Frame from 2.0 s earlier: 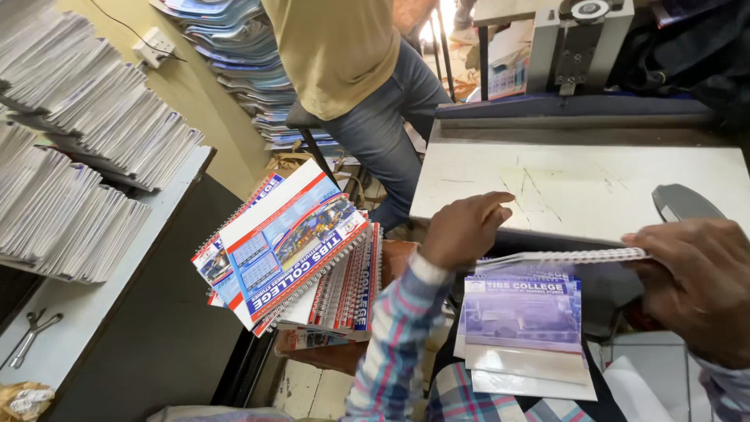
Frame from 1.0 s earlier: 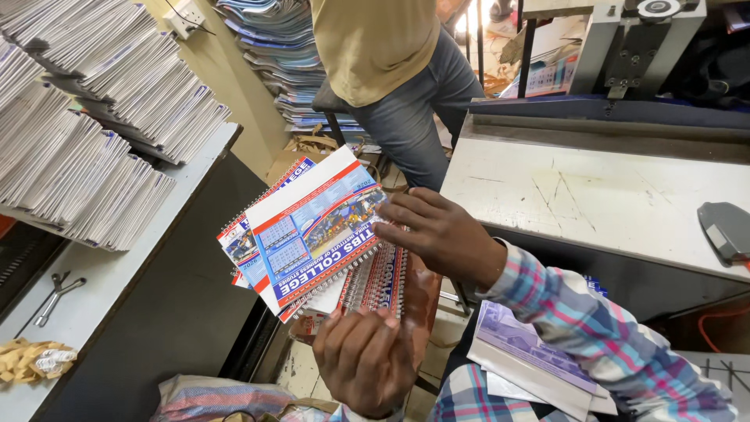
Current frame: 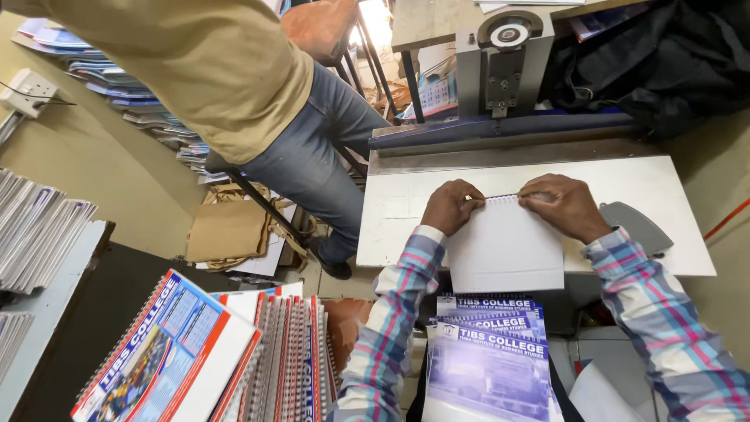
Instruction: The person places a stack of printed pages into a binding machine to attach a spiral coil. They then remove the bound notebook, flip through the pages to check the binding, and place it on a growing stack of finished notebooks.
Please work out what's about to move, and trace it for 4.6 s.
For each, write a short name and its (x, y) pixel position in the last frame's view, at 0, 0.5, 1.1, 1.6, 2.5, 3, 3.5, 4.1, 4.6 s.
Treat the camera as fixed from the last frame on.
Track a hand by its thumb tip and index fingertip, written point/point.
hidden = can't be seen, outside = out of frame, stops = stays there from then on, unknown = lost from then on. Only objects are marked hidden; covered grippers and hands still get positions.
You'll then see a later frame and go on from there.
spiral-bound desk calendar: (504, 244) (500, 199) (498, 191) (497, 186) (497, 178) (504, 182) (526, 329) (484, 374) (478, 378)
spiral-bound desk calendar: (164, 352) (164, 352) (164, 352) (164, 352) (164, 352) (164, 352) (164, 352) (188, 363) (188, 369)
left hand: (491, 204)/(490, 201) (494, 178)/(497, 172) (489, 161)/(479, 145) (501, 220)/(499, 201) (491, 219)/(495, 203) (458, 140)/(448, 155) (421, 333)/(424, 308) (249, 400)/(217, 395) (242, 406)/(223, 411)
right hand: (520, 208)/(516, 199) (513, 156)/(515, 167) (494, 161)/(503, 150) (486, 178)/(497, 159) (609, 233)/(617, 213) (542, 271)/(558, 231) (572, 360)/(566, 308) (438, 395)/(418, 358) (428, 415)/(406, 379)

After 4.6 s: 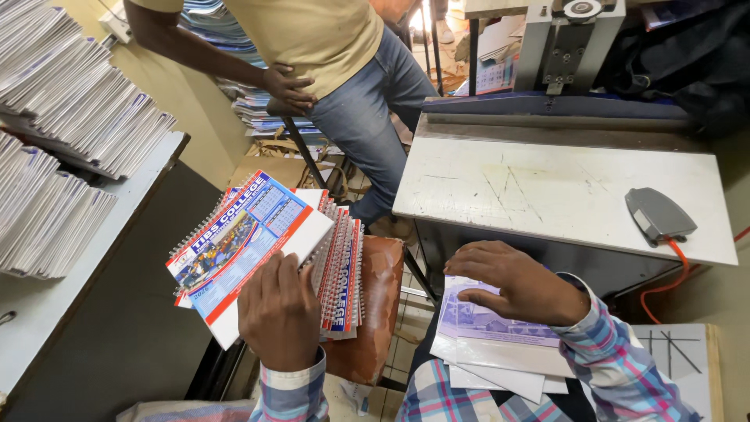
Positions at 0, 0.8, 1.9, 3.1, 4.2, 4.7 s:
spiral-bound desk calendar: (495, 325) (509, 320) stops
spiral-bound desk calendar: (248, 256) (446, 202) (550, 191) (538, 178) (546, 159) (546, 158)
left hand: (307, 270)/(293, 266) (372, 239)/(368, 231) (529, 142)/(529, 143) (521, 137)/(527, 127) (532, 145)/(536, 133) (532, 146)/(536, 125)
right hand: (462, 307)/(445, 281) (550, 233)/(538, 215) (579, 155)/(582, 148) (550, 159)/(554, 153) (567, 126)/(576, 141) (567, 128)/(573, 141)

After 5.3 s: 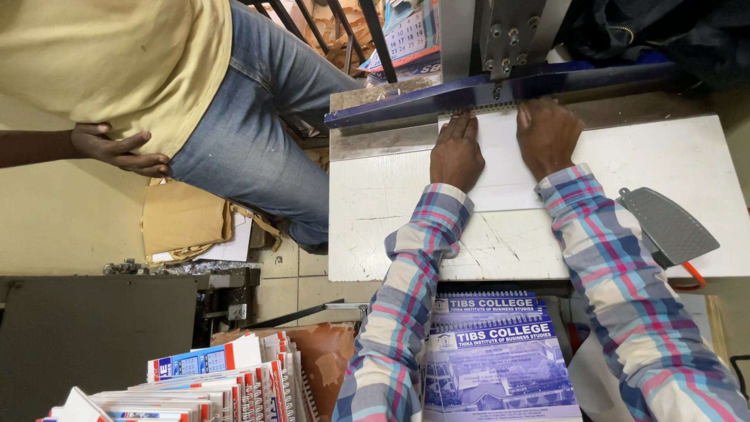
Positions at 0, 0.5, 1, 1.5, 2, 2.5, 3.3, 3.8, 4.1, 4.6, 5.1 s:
spiral-bound desk calendar: (498, 161) (495, 155) (495, 145) (497, 141) (494, 137) (472, 183) (494, 361) stops
spiral-bound desk calendar: (76, 410) (76, 410) (76, 410) (76, 410) (76, 410) (76, 410) outside outside (500, 375) (487, 238) (489, 165)
left hand: (480, 137)/(482, 112) (475, 130)/(479, 110) (507, 209)/(502, 182) (501, 206)/(500, 183) (499, 208)/(499, 183) (353, 216)/(371, 233) outside outside outside (454, 196)/(458, 190) (467, 158)/(472, 137)
right hand: (521, 106)/(530, 129) (503, 132)/(505, 109) (495, 162)/(497, 128) (629, 213)/(639, 185) (617, 219)/(639, 179) (554, 323)/(565, 335) outside outside outside (516, 199)/(511, 190) (510, 106)/(516, 130)

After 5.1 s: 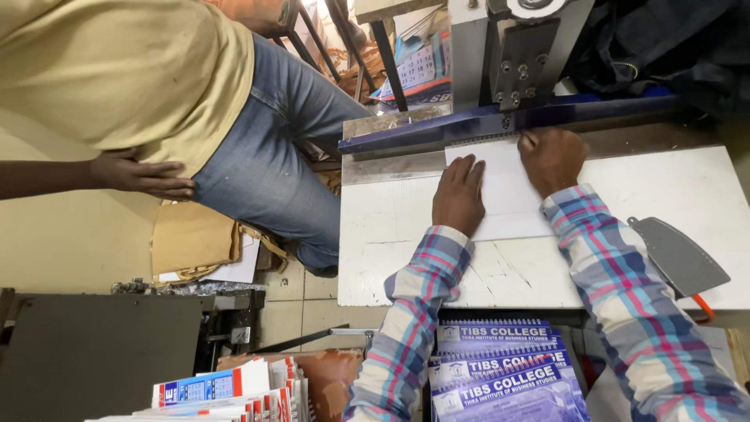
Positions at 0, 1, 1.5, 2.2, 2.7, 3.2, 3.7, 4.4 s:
spiral-bound desk calendar: (502, 190) (495, 179) (501, 172) (507, 147) (526, 391) (507, 373) (513, 364) (504, 290)
left hand: (481, 182)/(486, 162) (503, 235)/(497, 207) (500, 230)/(495, 206) (480, 126)/(461, 146) outside/(420, 397) outside outside/(377, 389) outside
right hand: (523, 134)/(529, 156) (503, 160)/(510, 143) (625, 236)/(635, 207) (582, 265)/(610, 219) outside outside/(547, 388) (574, 333)/(548, 325) (635, 413)/(598, 329)

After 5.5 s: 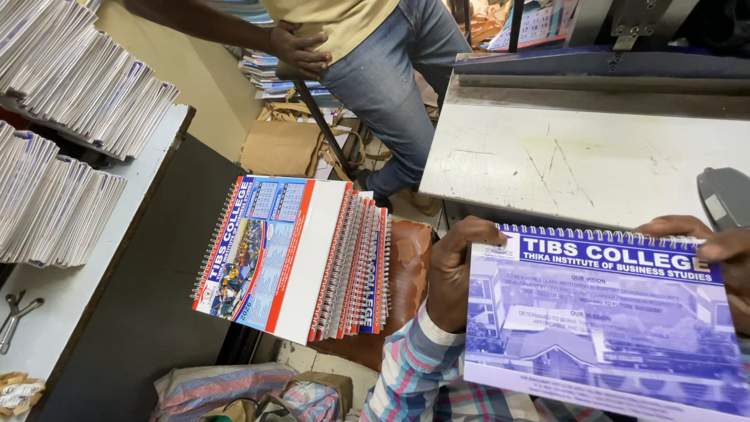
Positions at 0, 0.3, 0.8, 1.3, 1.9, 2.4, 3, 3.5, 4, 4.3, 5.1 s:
spiral-bound desk calendar: (600, 322) (568, 326) (570, 338) (555, 320) (562, 313) (554, 306) (554, 310) (604, 252) (605, 245) (596, 240) (595, 227)
left hand: (508, 262)/(500, 248) (522, 274)/(543, 268) (532, 320)/(538, 296) (519, 309)/(521, 268) (487, 324)/(504, 289) (474, 298)/(477, 268) (447, 300)/(477, 279) (485, 300)/(494, 286) (520, 288)/(514, 270) (494, 268)/(495, 250) (509, 263)/(505, 251)
right hand: (721, 268)/(700, 252) (610, 301)/(580, 257) (607, 328)/(598, 298) (575, 296)/(559, 279) (609, 294)/(596, 267) (656, 367)/(647, 273) (629, 374)/(621, 274) (694, 242)/(654, 224) (704, 248)/(671, 258) (656, 284)/(655, 251) (650, 269)/(656, 213)

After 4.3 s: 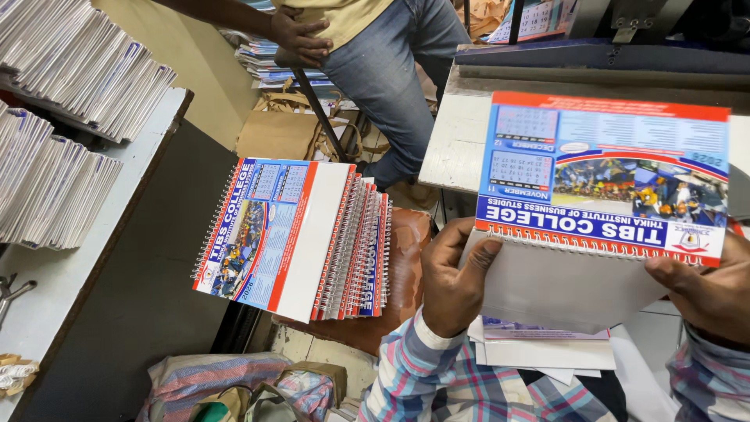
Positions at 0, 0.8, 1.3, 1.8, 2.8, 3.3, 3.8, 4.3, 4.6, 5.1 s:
spiral-bound desk calendar: (592, 223) (589, 210) (602, 210) (601, 207) (582, 282) (534, 322) stops
spiral-bound desk calendar: (271, 236) (271, 236) (271, 236) (271, 236) (271, 236) (268, 236) (397, 284) (648, 295) (639, 171) (589, 183)
left hand: (495, 246)/(496, 229) (509, 241)/(504, 232) (514, 244)/(508, 227) (504, 245)/(507, 222) (495, 249)/(515, 234) (349, 285)/(310, 266) (478, 400)/(482, 397) (594, 261)/(580, 269) (608, 146)/(614, 127) (552, 144)/(556, 143)
right hand: (649, 265)/(648, 235) (644, 250)/(650, 196) (650, 243)/(660, 191) (644, 244)/(662, 192) (679, 262)/(676, 239) (614, 275)/(604, 270) (462, 277)/(440, 256) (635, 233)/(608, 197) (708, 124)/(690, 124) (606, 149)/(607, 146)

